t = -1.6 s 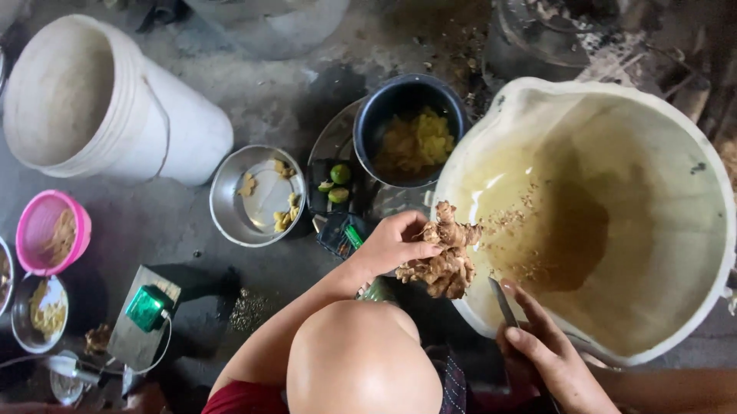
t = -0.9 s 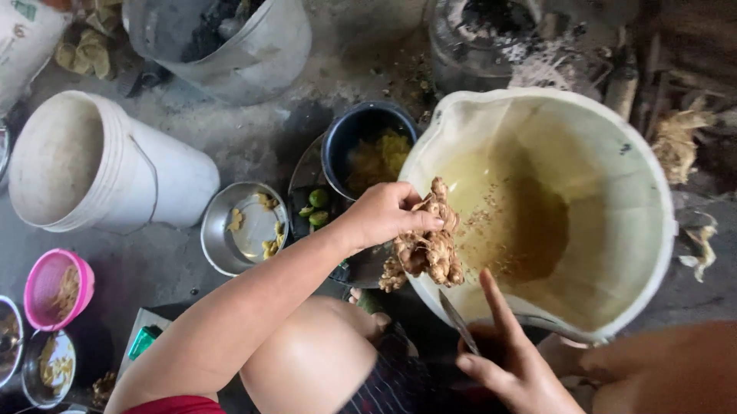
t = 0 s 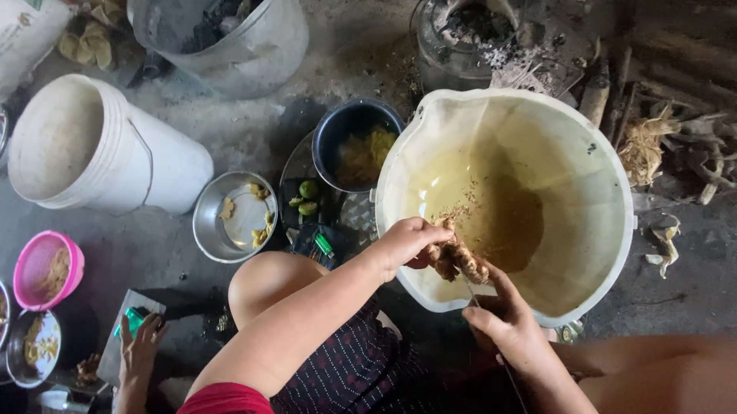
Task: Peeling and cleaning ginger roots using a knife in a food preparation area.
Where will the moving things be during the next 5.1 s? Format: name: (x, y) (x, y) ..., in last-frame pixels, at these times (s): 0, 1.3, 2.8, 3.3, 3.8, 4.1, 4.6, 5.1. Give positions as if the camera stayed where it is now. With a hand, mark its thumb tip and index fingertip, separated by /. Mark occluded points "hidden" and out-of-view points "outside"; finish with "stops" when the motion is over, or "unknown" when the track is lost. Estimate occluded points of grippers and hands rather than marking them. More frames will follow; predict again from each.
large knobby ginger root: (451, 255) (448, 238) (454, 237) (452, 239) (466, 242) stops
long dark-bladed knife: (486, 328) (477, 308) (504, 306) (505, 307) (500, 312) (492, 310) (488, 310) (486, 315)
left hand: (453, 234)/(438, 241) (444, 227)/(434, 230) (445, 241)/(442, 218) (438, 239)/(435, 224) (452, 252)/(448, 235) (451, 260)/(451, 238) (447, 264)/(447, 238) (444, 265)/(450, 239)
right hand: (467, 308)/(476, 263) (463, 302)/(475, 244) (510, 274)/(482, 279) (515, 273)/(492, 307) (499, 275)/(484, 255) (488, 277)/(479, 251) (482, 278)/(473, 254) (477, 282)/(483, 253)

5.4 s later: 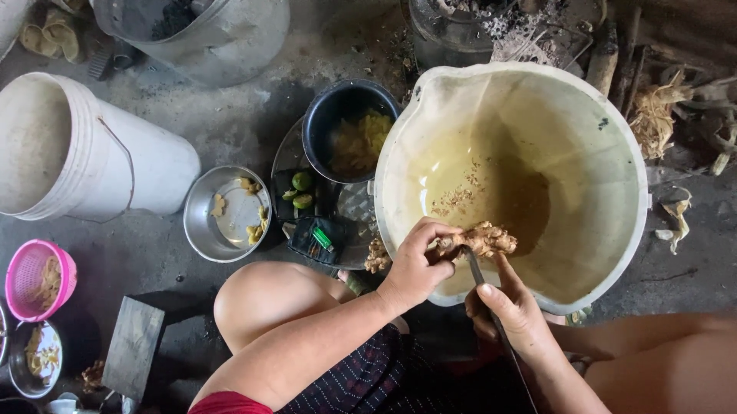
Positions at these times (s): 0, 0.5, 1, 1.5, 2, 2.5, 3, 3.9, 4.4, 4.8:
large knobby ginger root: (474, 243) (478, 245) (479, 249) (480, 250) (476, 243) (482, 236) (474, 242) (470, 236) (430, 207) (460, 204)
long dark-bladed knife: (493, 315) (492, 318) (493, 319) (493, 318) (490, 315) (500, 275) (501, 275) (503, 276) (501, 305) (500, 330)
left hand: (448, 264)/(457, 237) (451, 268)/(457, 241) (450, 269)/(459, 243) (451, 271)/(464, 244) (463, 262)/(470, 240) (467, 252)/(476, 239) (464, 257)/(467, 244) (452, 236)/(467, 228) (422, 204)/(429, 183) (441, 201)/(445, 184)
right hand: (483, 286)/(493, 242) (479, 286)/(474, 249) (481, 289)/(469, 261) (482, 288)/(467, 255) (494, 288)/(477, 246) (521, 267)/(497, 259) unknown

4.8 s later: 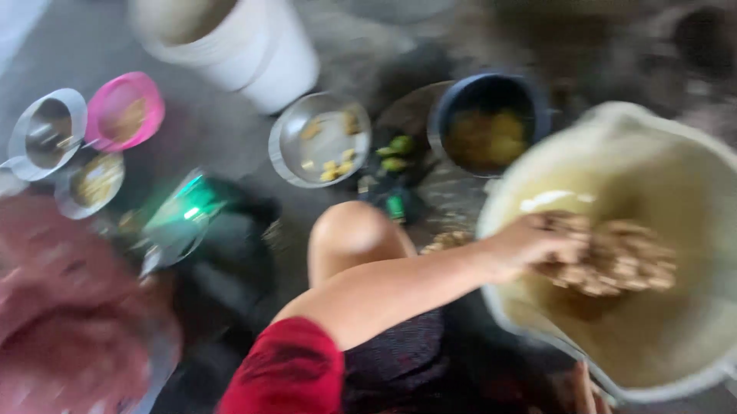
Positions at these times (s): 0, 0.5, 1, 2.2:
large knobby ginger root: (601, 255) (604, 326) (593, 328) (571, 334)
long dark-bladed knife: (586, 394) outside stops
left hand: (585, 243)/(589, 228) (578, 316)/(592, 294) (583, 328)/(576, 275) (560, 333)/(570, 284)

